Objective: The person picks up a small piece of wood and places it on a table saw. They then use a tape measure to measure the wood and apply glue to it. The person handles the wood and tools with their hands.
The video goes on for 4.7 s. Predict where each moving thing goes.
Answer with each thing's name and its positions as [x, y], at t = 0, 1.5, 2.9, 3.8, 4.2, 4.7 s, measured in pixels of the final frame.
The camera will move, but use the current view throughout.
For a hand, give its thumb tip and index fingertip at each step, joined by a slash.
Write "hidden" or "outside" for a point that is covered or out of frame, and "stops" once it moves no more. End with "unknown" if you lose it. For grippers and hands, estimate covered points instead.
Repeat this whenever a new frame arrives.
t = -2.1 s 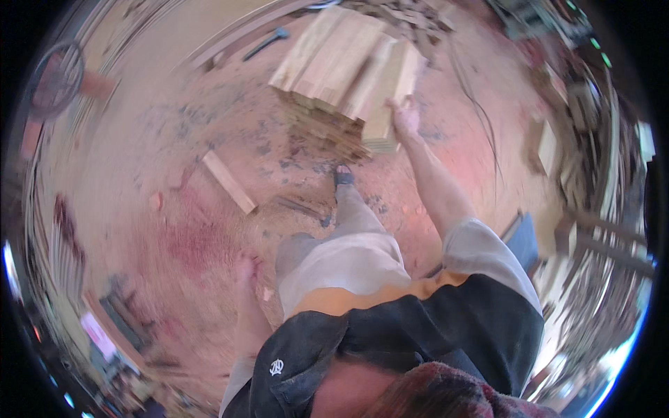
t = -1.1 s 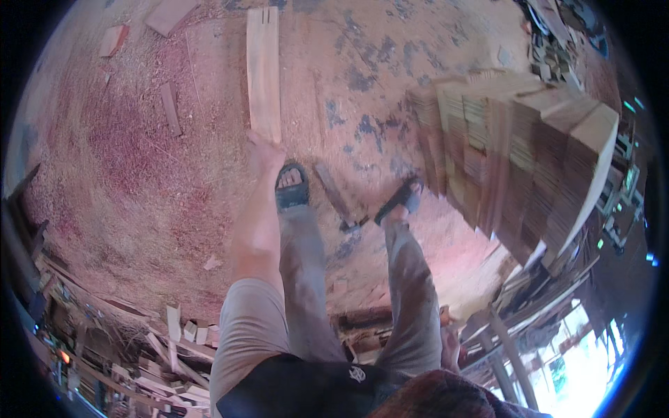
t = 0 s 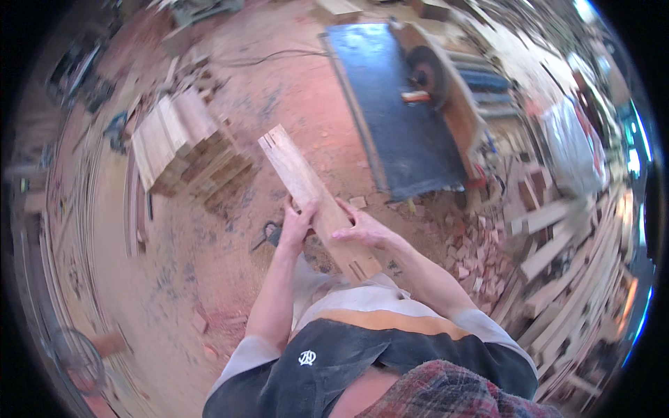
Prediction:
curved slotted wooden plank: [317, 203] [450, 165] [445, 161] stops
left hand: [315, 201]/[295, 192] [455, 167]/[437, 153] [452, 162]/[434, 147] [450, 159]/[433, 144] stops
right hand: [332, 234]/[333, 200] [471, 211]/[468, 214] [467, 207]/[466, 213] [465, 204]/[463, 210] stops

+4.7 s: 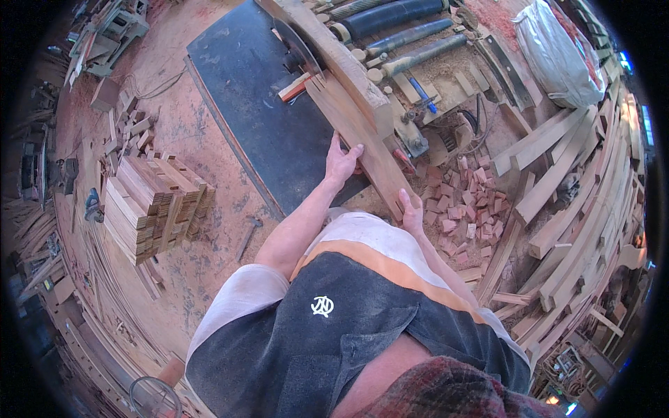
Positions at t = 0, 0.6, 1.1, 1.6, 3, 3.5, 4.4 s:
curved slotted wooden plank: [360, 141] [358, 140] [357, 137] [369, 154] [377, 169] [366, 151] [363, 149]
left hand: [361, 147]/[337, 131] [359, 145]/[335, 129] [357, 143]/[334, 127] [373, 164]/[348, 136] [380, 180]/[354, 157] [372, 163]/[343, 142] [369, 160]/[340, 140]
right hand: [401, 191]/[407, 190] [399, 189]/[406, 188] [398, 186]/[403, 184] [411, 205]/[413, 202] [420, 223]/[420, 219] [411, 199]/[410, 198] [407, 196]/[408, 196]

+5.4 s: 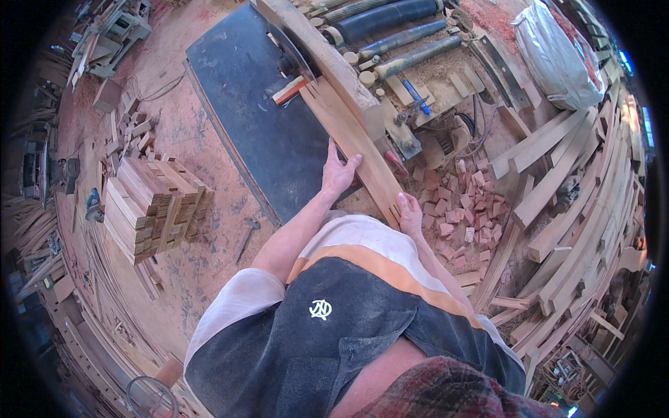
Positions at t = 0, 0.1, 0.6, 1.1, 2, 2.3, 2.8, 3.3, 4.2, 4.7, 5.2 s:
curved slotted wooden plank: [353, 148] [353, 148] [352, 146] [351, 144] [350, 139] [352, 142] [387, 200] [274, 215] [153, 194] [135, 184] [135, 184]
left hand: [358, 158]/[331, 138] [358, 157]/[330, 137] [357, 156]/[329, 135] [356, 153]/[328, 134] [354, 147]/[327, 126] [356, 148]/[329, 130] [392, 214]/[380, 204] [280, 230]/[276, 216] [220, 297]/[225, 296] [223, 275]/[237, 275] [256, 263]/[263, 258]
right hand: [399, 195]/[400, 194] [399, 194]/[400, 194] [398, 192]/[399, 192] [397, 190]/[398, 190] [395, 183]/[395, 182] [398, 188]/[395, 185] [421, 253]/[422, 237] [322, 258]/[324, 214] [153, 205]/[152, 182] [140, 191]/[144, 180] [184, 239]/[185, 232]

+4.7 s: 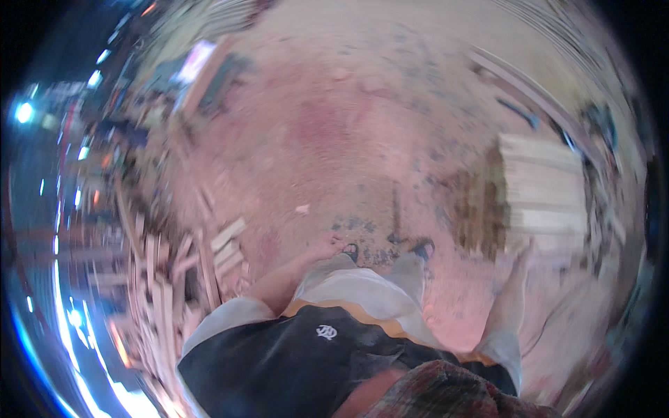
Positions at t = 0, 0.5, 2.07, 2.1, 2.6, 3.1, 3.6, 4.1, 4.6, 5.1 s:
left hand: [347, 244]/[341, 242] [329, 265]/[329, 268] [281, 332]/[294, 347] [281, 335]/[294, 350] [253, 279]/[257, 275] [265, 298]/[273, 296] [306, 250]/[316, 241] [339, 258]/[345, 252] [330, 225]/[328, 218] [314, 228]/[310, 224]
right hand: [533, 234]/[534, 243] [439, 220]/[449, 218] [256, 202]/[260, 195] [261, 205]/[264, 197] [244, 238]/[247, 230] [240, 238]/[241, 237] [230, 260]/[232, 259] [288, 287]/[292, 289] [297, 294]/[305, 299] [305, 289]/[315, 292]

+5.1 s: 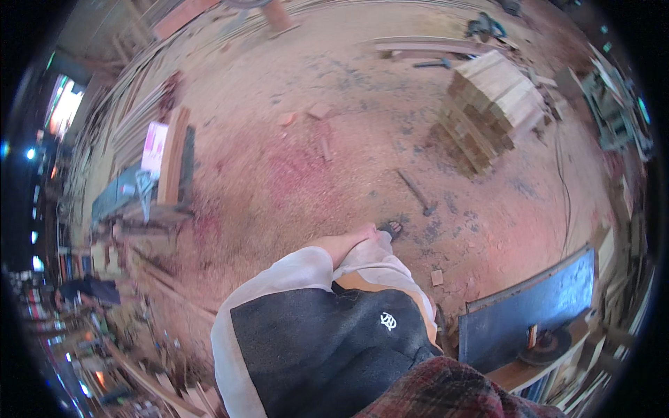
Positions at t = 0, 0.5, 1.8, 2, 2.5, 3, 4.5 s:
left hand: [382, 237]/[374, 238] [367, 226]/[360, 231] [400, 226]/[392, 221] [399, 232]/[390, 227] [428, 253]/[420, 244] [424, 245]/[420, 238] [388, 328]/[396, 319]
right hand: [416, 295]/[423, 292] [432, 260]/[438, 255] [416, 303]/[420, 305] [413, 308]/[416, 309] [384, 329]/[382, 329] [371, 307]/[370, 310] [316, 304]/[314, 300]

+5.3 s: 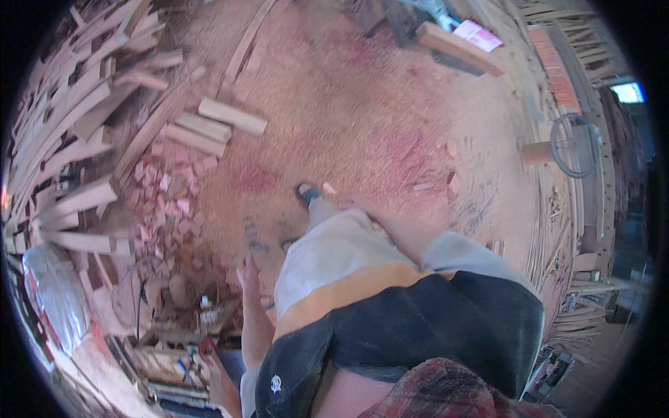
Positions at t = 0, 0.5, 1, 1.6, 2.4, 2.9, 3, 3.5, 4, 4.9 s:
claw hammer with wooden handle: [374, 272] [374, 272] [374, 272] [374, 272] [374, 272] [374, 272] [374, 272] [365, 278] [399, 297] [345, 380]
left hand: [250, 255]/[254, 261] [292, 264]/[297, 267] [321, 278]/[325, 275] [358, 250]/[360, 242] [359, 253]/[360, 244] [358, 271]/[360, 266] [362, 272]/[364, 269] [361, 277]/[362, 276] [387, 308]/[392, 304] [337, 379]/[339, 378]
right hand: [337, 207]/[338, 205] [340, 174]/[340, 175] [247, 165]/[247, 161] [279, 315]/[274, 317] [311, 364]/[305, 374] [305, 362]/[300, 386] [304, 365]/[300, 388] [299, 363]/[295, 386] [315, 360]/[308, 379] [323, 359]/[312, 374]

